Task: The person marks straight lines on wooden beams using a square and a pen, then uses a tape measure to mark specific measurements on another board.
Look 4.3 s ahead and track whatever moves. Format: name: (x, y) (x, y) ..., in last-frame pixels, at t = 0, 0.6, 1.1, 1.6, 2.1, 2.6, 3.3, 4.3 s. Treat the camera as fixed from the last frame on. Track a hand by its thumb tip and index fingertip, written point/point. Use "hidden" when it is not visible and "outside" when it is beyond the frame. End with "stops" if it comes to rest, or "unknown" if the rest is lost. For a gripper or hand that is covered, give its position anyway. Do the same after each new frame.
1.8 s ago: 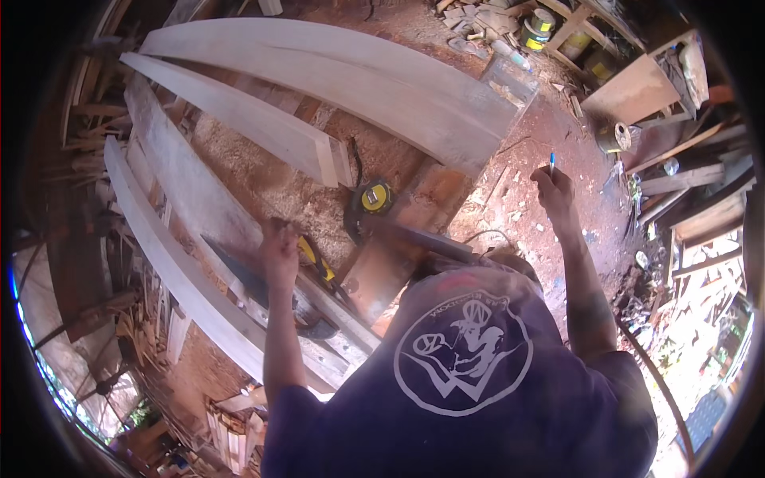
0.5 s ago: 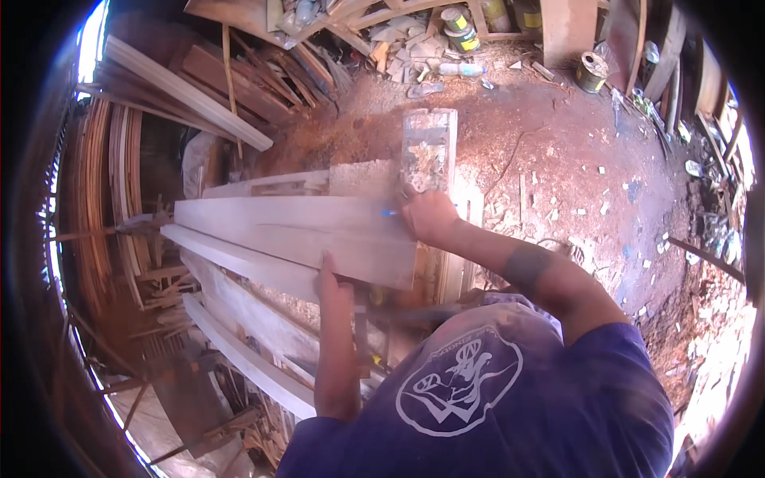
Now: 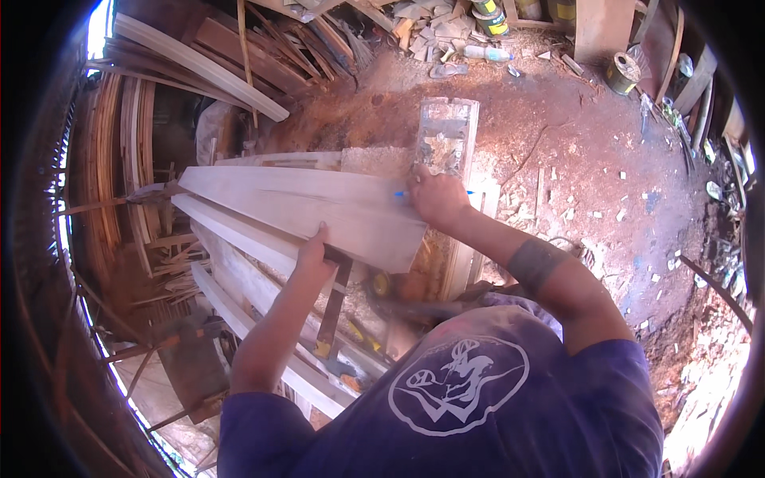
wide pale wooden beam: (317, 210) (312, 190) (298, 174) (273, 176) (287, 181) stops
metal try square: (335, 299) (304, 278) (311, 212) (324, 244) (378, 210) (385, 213) (386, 208) (373, 156)
blue-capped pen: (412, 194) (411, 179) (418, 142) (407, 239) (393, 224) (444, 254) (465, 245) (467, 252)
left hand: (323, 221)/(331, 224) (312, 195)/(318, 202) (331, 151)/(339, 160) (283, 160)/(295, 167) (370, 144)/(359, 127) (382, 160)/(374, 138) (375, 150)/(371, 133) (363, 200)/(370, 186)
right hand: (420, 195)/(422, 190) (411, 186)/(422, 183) (395, 151)/(425, 158) (386, 248)/(395, 247) (370, 231)/(378, 237) (424, 258)/(426, 268) (449, 252)/(450, 257) (452, 261)/(464, 264)

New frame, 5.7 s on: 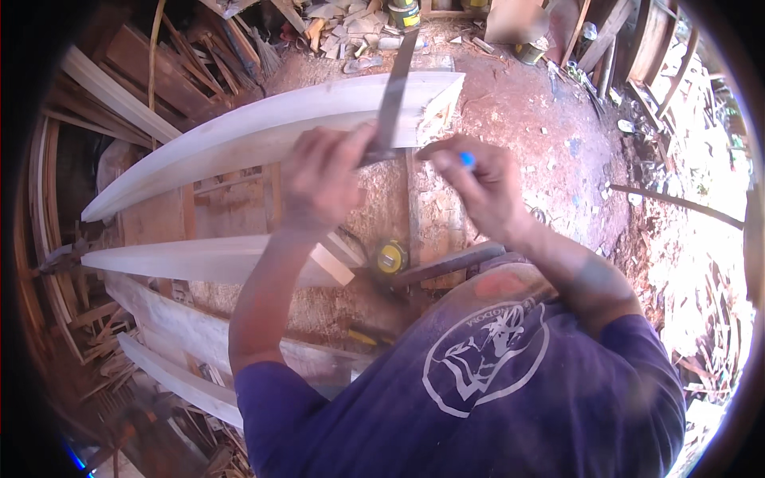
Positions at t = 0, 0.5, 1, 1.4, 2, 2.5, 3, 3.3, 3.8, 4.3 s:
wide pale wooden beam: (265, 129) (265, 129) (265, 129) (265, 129) (264, 123) (268, 83) (290, 65) stops
metal try square: (392, 98) (396, 128) (408, 150) (405, 151) (407, 143) (408, 96) (405, 94) (403, 94) (406, 97) (400, 93)
blue-capped pen: (466, 160) (434, 162) (432, 145) (435, 134) (457, 67) (441, 36) (462, 67) (529, 98) (515, 108) (500, 111)
left hand: (362, 152)/(370, 119) (391, 104)/(377, 86) (405, 101)/(389, 76) (406, 106)/(384, 80) (405, 76)/(374, 75) (393, 35)/(374, 38) (380, 40)/(368, 44) (402, 35)/(376, 36) (403, 41)/(395, 39) (400, 34)/(393, 33)
right hand: (437, 156)/(428, 154) (420, 178)/(424, 163) (416, 154)/(415, 151) (422, 140)/(422, 138) (433, 78)/(449, 74) (431, 43)/(438, 42) (455, 72)/(448, 64) (517, 101)/(516, 102) (505, 110)/(505, 113) (491, 111)/(492, 119)

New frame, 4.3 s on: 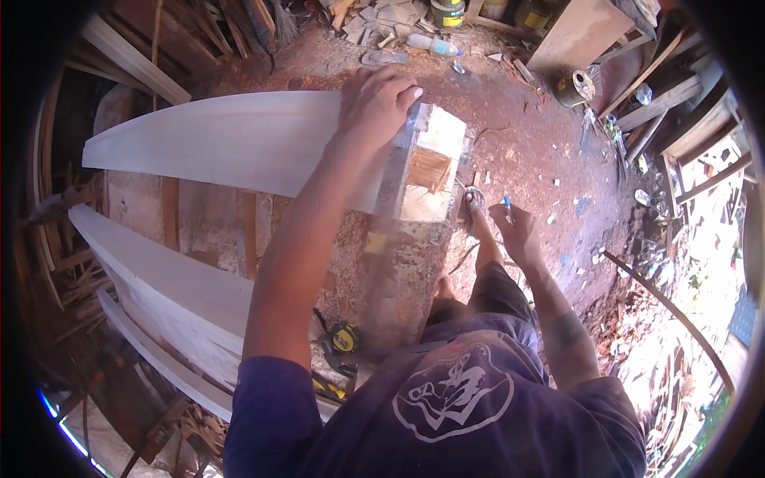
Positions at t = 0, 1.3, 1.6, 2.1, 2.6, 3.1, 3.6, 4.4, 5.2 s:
wide pale wooden beam: (253, 141) (253, 141) (253, 141) (253, 141) (253, 141) (253, 141) (253, 141) (212, 154) (213, 206)
metal try square: (393, 173) (400, 173) (402, 174) (401, 174) (402, 175) (403, 173) (361, 171) (391, 283) (377, 295)
blue-capped pen: (508, 209) (479, 85) (464, 72) (454, 81) (448, 92) (472, 61) (493, 81) hidden (287, 219)
left hand: (415, 88)/(407, 81) (413, 94)/(416, 83) (412, 94)/(415, 84) (412, 95)/(415, 82) (410, 93)/(415, 81) (412, 92)/(417, 83) (324, 64)/(330, 93) (393, 182)/(378, 191) (371, 245)/(350, 243)
right hand: (496, 210)/(496, 213) (455, 90)/(458, 86) (449, 96)/(440, 80) (438, 97)/(427, 88) (432, 105)/(427, 96) (454, 76)/(448, 69) (468, 87)/(468, 103) (340, 109)/(366, 113) (286, 254)/(335, 205)

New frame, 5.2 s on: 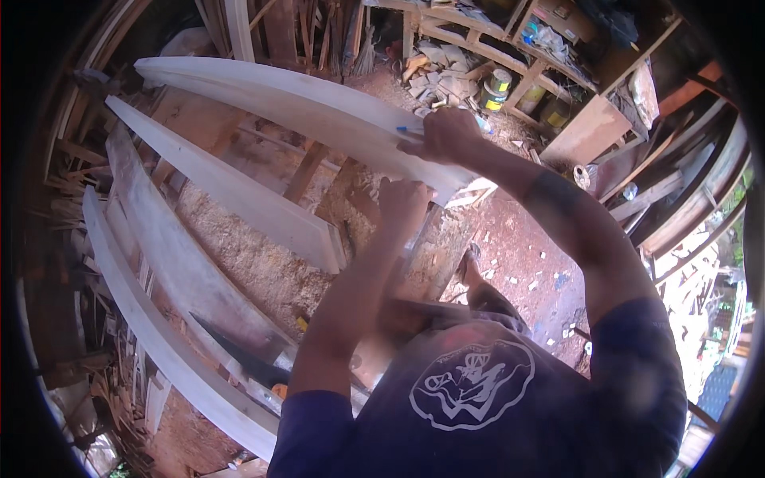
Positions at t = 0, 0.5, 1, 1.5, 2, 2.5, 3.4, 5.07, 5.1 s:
metal try square: (423, 239) (442, 190) stops
blue-capped pen: (410, 133) (524, 188) (447, 207) (453, 208) (466, 215) (520, 182) (511, 222) (483, 244) (488, 246)
left hand: (438, 191)/(419, 189) (494, 123)/(453, 124) (479, 151)/(470, 131) (472, 145)/(474, 133) (472, 145)/(475, 133) (468, 142)/(475, 133) stops
right hand: (399, 151)/(439, 142) (504, 185)/(498, 201) (430, 205)/(418, 226) (433, 206)/(422, 223) (447, 214)/(432, 236) (507, 165)/(503, 165) (492, 207)/(491, 208) (464, 228)/(468, 237) (469, 230)/(471, 240)

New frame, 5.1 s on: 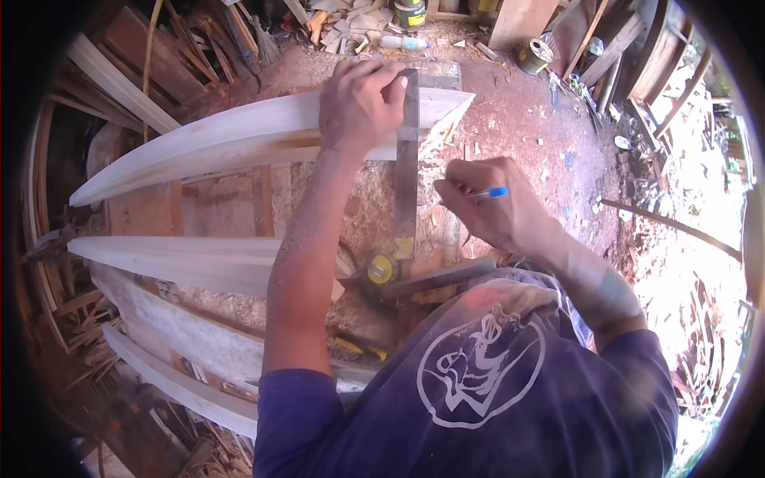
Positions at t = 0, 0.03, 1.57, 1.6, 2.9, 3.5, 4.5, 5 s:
wide pale wooden beam: (249, 135) (249, 135) (245, 142) (243, 145) (216, 168) (241, 191) (256, 176) (298, 189)
metal try square: (406, 153) (407, 152) (546, 36) (544, 34) (271, 32) (199, 55) (154, 168) (303, 46)
blue-capped pen: (478, 196) (485, 195) (568, 50) (566, 50) (301, 10) (221, 33) (152, 118) (249, 86)
left hand: (397, 78)/(397, 63) (399, 78)/(400, 63) (298, 115)/(242, 166) (298, 114)/(244, 164) (286, 111)/(278, 160) (263, 131)/(289, 166) (256, 129)/(268, 157) (314, 7)/(315, 27)
right hand: (446, 189)/(457, 194) (454, 188)/(462, 195) (556, 61)/(556, 67) (556, 57)/(556, 64) (306, 15)/(311, 17) (225, 41)/(231, 40) (169, 123)/(178, 131) (260, 73)/(269, 85)

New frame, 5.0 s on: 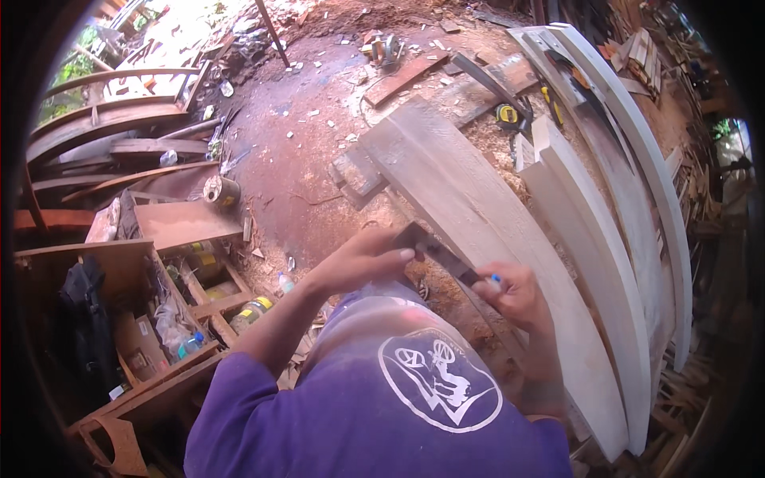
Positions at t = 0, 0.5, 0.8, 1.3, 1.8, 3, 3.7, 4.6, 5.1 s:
wide pale wooden beam: (502, 239) (502, 239) (482, 256) (439, 273) (442, 259) (450, 218) (472, 203) stops
metal try square: (440, 255) (437, 152) (438, 163) (427, 169) (422, 166) (421, 163) (424, 157) (428, 148) (426, 149)
blue-capped pen: (496, 281) (512, 169) (491, 145) (471, 147) (460, 139) (460, 141) (464, 135) (469, 126) (496, 89)
left hand: (410, 260)/(420, 253) (440, 236)/(450, 222) (368, 178)/(353, 156) (371, 210)/(366, 218) (369, 205)/(365, 213) (377, 202)/(373, 203) (392, 203)/(383, 196) (397, 174)/(395, 194) (395, 184)/(389, 199)
right hand: (482, 278)/(480, 270) (478, 173)/(479, 179) (475, 150)/(481, 154) (464, 147)/(466, 135) (454, 141)/(459, 126) (453, 143)/(459, 124) (452, 139)/(457, 123) (454, 130)/(467, 119) (487, 99)/(489, 92)

